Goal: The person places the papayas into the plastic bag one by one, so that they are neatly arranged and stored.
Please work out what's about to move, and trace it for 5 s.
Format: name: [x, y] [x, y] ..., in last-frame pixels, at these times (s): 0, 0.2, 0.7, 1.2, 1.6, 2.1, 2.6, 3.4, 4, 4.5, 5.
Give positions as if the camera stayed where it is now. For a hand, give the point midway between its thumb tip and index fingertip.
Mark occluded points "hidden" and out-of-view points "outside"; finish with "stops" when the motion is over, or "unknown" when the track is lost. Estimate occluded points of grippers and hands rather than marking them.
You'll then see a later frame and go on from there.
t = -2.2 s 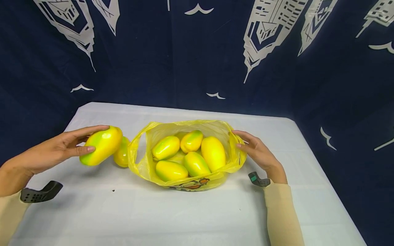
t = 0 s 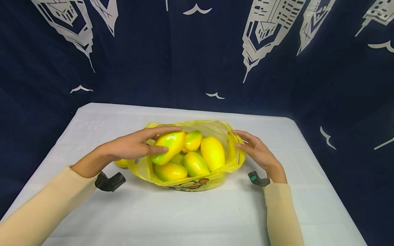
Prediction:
yellow-green papaya: [169, 148] [170, 149] [171, 151] stops
yellow-green papaya: [122, 163] [122, 163] [122, 163] [122, 163] [122, 163] [122, 163] [122, 163] [122, 163] [122, 163] [115, 152] [115, 153]
left hand: [178, 140] [180, 142] [182, 144] [184, 144] [185, 143] [185, 146] [182, 143] [131, 124] [120, 139] [126, 144] [129, 146]

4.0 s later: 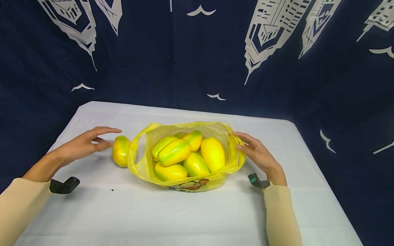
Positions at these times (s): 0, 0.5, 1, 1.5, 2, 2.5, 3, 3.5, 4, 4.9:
yellow-green papaya: [121, 151] [122, 152] [122, 153] [121, 151] [121, 146] [114, 133] [115, 121] [136, 108] [165, 118] [200, 143]
left hand: [121, 139] [127, 144] [130, 145] [129, 145] [128, 141] [122, 127] [121, 114] [138, 103] [168, 115] [206, 140]

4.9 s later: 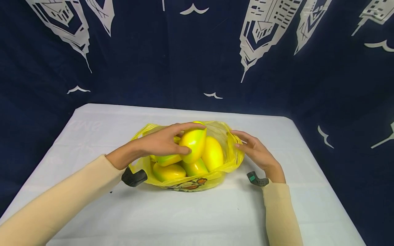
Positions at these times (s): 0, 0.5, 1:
left hand: [202, 140] [212, 141] [211, 140]

